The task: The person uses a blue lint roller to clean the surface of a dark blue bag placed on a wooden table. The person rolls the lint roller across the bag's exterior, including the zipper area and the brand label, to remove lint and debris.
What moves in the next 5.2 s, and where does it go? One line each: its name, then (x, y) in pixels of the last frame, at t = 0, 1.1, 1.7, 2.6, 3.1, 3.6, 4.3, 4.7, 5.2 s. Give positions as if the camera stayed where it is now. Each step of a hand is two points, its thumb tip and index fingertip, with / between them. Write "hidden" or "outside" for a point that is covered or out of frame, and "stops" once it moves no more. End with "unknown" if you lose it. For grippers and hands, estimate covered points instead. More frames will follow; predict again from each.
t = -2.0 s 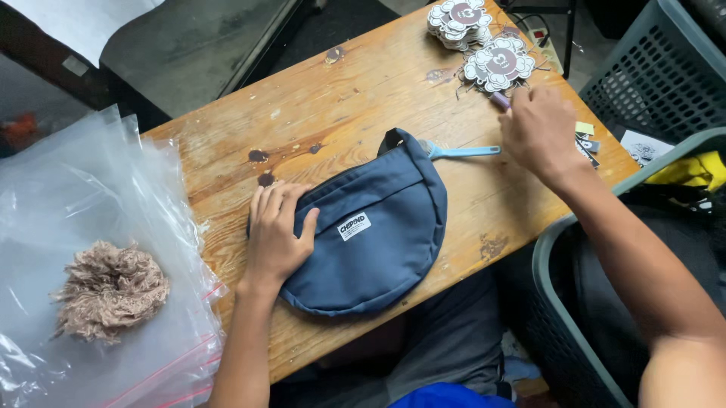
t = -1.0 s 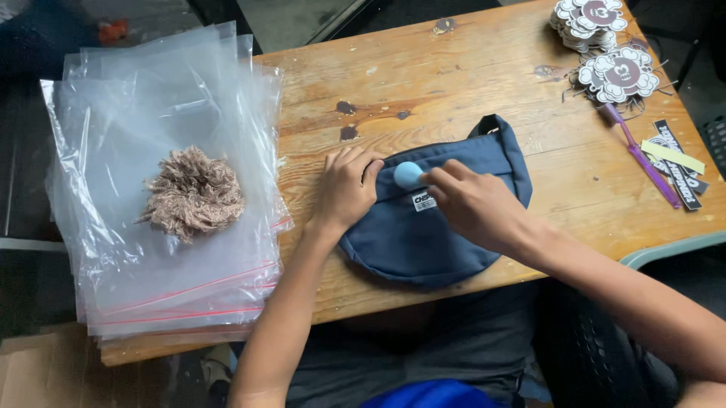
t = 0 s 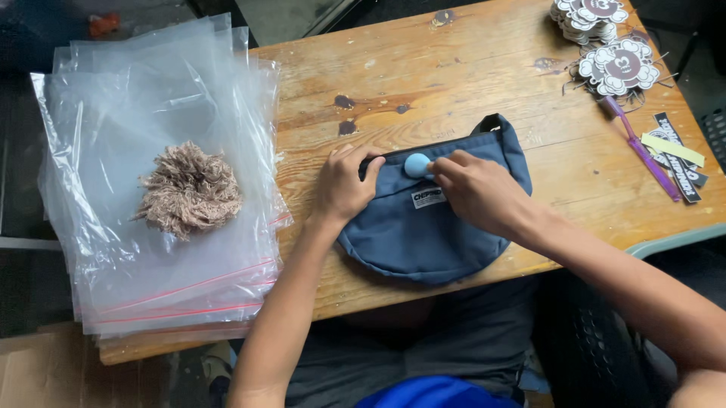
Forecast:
light blue lint brush: (431, 170) (497, 193) (516, 221) (630, 116) outside outside outside outside outside
purple toothbrush: (639, 147) (639, 147) (639, 147) (656, 184) (692, 181) outside outside outside outside
left hand: (383, 159)/(381, 158) (387, 164)/(388, 149) (410, 182)/(409, 165) (412, 181)/(412, 166) (410, 181)/(411, 166) (410, 180)/(411, 164) (411, 181)/(417, 164) stops
right hand: (440, 174)/(437, 176) (504, 203)/(503, 191) (523, 238)/(520, 216) (627, 129)/(630, 133) (706, 148)/(705, 156) outside outside outside outside

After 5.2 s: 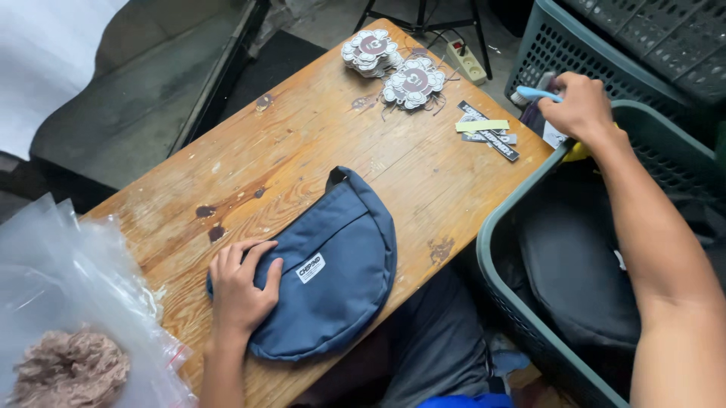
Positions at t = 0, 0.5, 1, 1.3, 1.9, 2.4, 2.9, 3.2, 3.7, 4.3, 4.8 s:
light blue lint brush: (538, 94) (380, 169) (406, 159) (368, 169) (377, 312) (323, 272) (292, 281) (385, 211) (295, 294) (328, 230) (314, 223)
left hand: (278, 262)/(275, 244) (276, 263)/(270, 248) (274, 262)/(268, 247) (279, 264)/(284, 244) (294, 265)/(296, 247) (267, 258)/(271, 251) (274, 266)/(276, 262) (277, 270)/(283, 259) (262, 307)/(258, 282) (254, 296)/(250, 299) (270, 287)/(243, 268)
right hand: (544, 101)/(548, 94) (390, 178)/(383, 164) (415, 172)/(406, 165) (374, 176)/(367, 167) (388, 312)/(380, 308) (334, 284)/(328, 277) (305, 278)/(303, 278) (399, 221)/(385, 214) (311, 297)/(297, 288) (356, 238)/(336, 239) (328, 232)/(316, 221)

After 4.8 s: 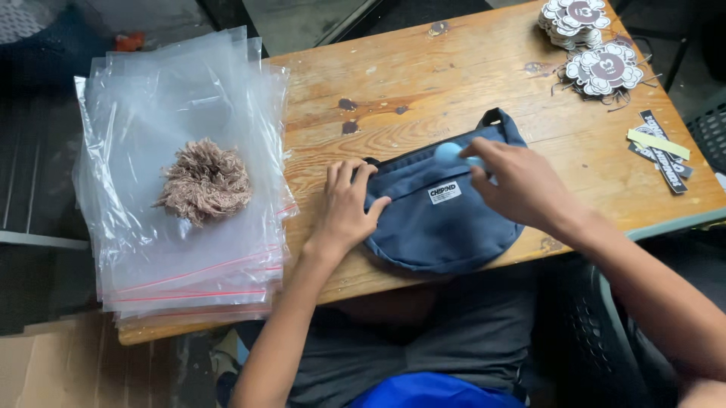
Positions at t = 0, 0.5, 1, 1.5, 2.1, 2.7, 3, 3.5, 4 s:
dark blue zippered bag: (446, 199) (450, 203) (450, 200) (447, 201) (445, 201) (427, 200) (444, 203) stops
light blue lint brush: (465, 158) (517, 142) (522, 159) (509, 260) (518, 229) (426, 239) (374, 214) (404, 203) (387, 155)
left hand: (387, 198)/(375, 170) (386, 204)/(377, 164) (426, 199)/(444, 172) (427, 201)/(444, 175) (423, 205)/(440, 180) (352, 183)/(351, 156) (358, 177)/(349, 157) (356, 192)/(344, 163) (348, 192)/(338, 165)
right hand: (475, 172)/(466, 157) (521, 156)/(514, 145) (528, 168)/(523, 156) (521, 268)/(512, 257) (523, 246)/(520, 229) (438, 245)/(428, 235) (388, 223)/(377, 213) (415, 216)/(406, 204) (394, 165)/(389, 155)

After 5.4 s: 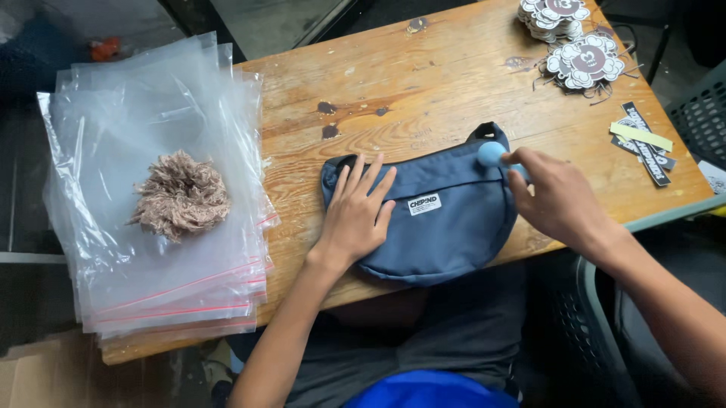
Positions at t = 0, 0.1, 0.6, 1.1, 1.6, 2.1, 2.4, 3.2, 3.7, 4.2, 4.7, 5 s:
light blue lint brush: (505, 161) (475, 167) (414, 258) (394, 261) (402, 247) (437, 221) (462, 256) (512, 193) (507, 241) (500, 236) (544, 137) (529, 142)
left hand: (392, 205)/(395, 171) (383, 203)/(393, 174) (368, 201)/(391, 177) (364, 200)/(390, 175) (369, 204)/(391, 178) (383, 209)/(398, 182) (383, 211)/(397, 182) (426, 227)/(441, 189) (439, 229)/(449, 190) (445, 229)/(455, 188) (436, 233)/(438, 190) (438, 233)/(439, 191)
right hand: (511, 175)/(507, 163) (480, 182)/(473, 168) (425, 259)/(410, 249) (413, 265)/(396, 257) (415, 258)/(404, 246) (450, 237)/(437, 221) (472, 261)/(458, 250) (516, 211)/(506, 199) (518, 254)/(505, 238) (508, 239)/(496, 225) (552, 145)/(548, 140) (509, 159)/(523, 165)

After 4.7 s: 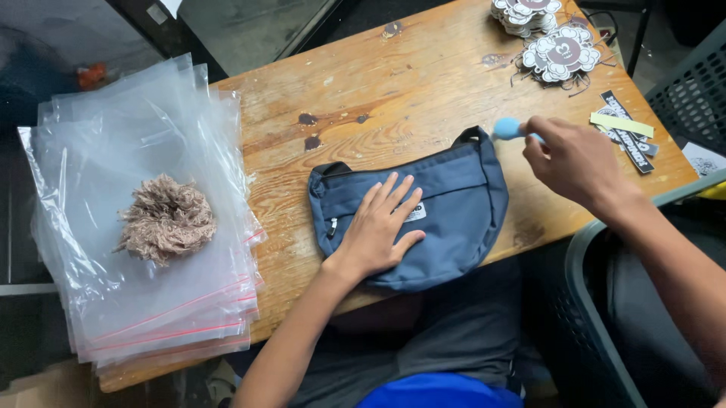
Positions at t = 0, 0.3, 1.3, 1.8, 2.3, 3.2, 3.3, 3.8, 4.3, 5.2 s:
dark blue zippered bag: (413, 214) (413, 214) (427, 201) (428, 204) (429, 203) (428, 173) (415, 183) (415, 210) stops
light blue lint brush: (522, 131) (508, 138) (352, 187) (508, 126) (505, 123) (518, 58) (515, 85) (407, 183) (382, 208) (402, 194)
left hand: (422, 235)/(421, 192) (424, 235)/(422, 192) (374, 226)/(354, 200) (378, 225)/(356, 207) (405, 221)/(394, 194) (391, 199)/(400, 147) (363, 208)/(391, 151) (356, 211)/(322, 199) (389, 248)/(365, 217) (360, 248)/(335, 191)
right hand: (530, 139)/(526, 135) (490, 156)/(505, 160) (363, 194)/(357, 187) (512, 137)/(513, 126) (478, 157)/(516, 145) (464, 118)/(502, 111) (448, 154)/(491, 141) (406, 203)/(425, 187) (399, 221)/(388, 209) (411, 205)/(407, 198)

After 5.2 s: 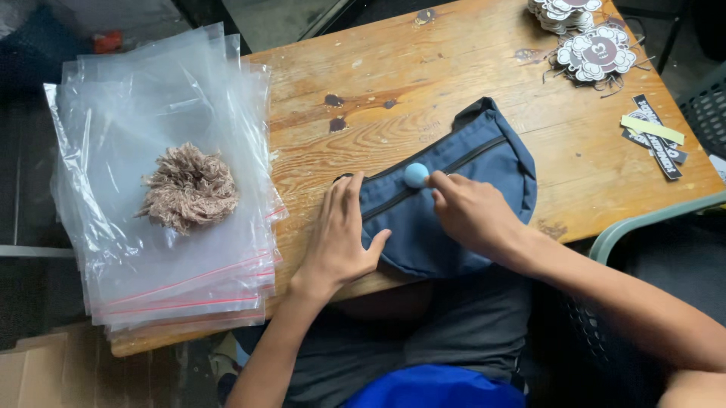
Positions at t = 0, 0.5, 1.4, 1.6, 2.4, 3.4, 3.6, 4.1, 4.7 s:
light blue lint brush: (428, 182) (384, 223) (423, 254) (474, 268) (556, 171) (581, 141) (533, 187) (536, 163) (511, 168)
left hand: (385, 233)/(364, 174) (378, 251)/(363, 194) (367, 231)/(378, 196) (368, 235)/(376, 196) (426, 258)/(422, 206) (423, 262)/(420, 210) (422, 263)/(420, 211) (418, 265)/(420, 214) (417, 265)/(420, 216)
right hand: (437, 194)/(432, 187) (400, 231)/(391, 225) (438, 265)/(423, 259) (486, 275)/(470, 269) (560, 193)/(554, 180) (586, 166)/(582, 154) (546, 199)/(539, 190) (544, 174)/(539, 159) (520, 182)/(519, 165)

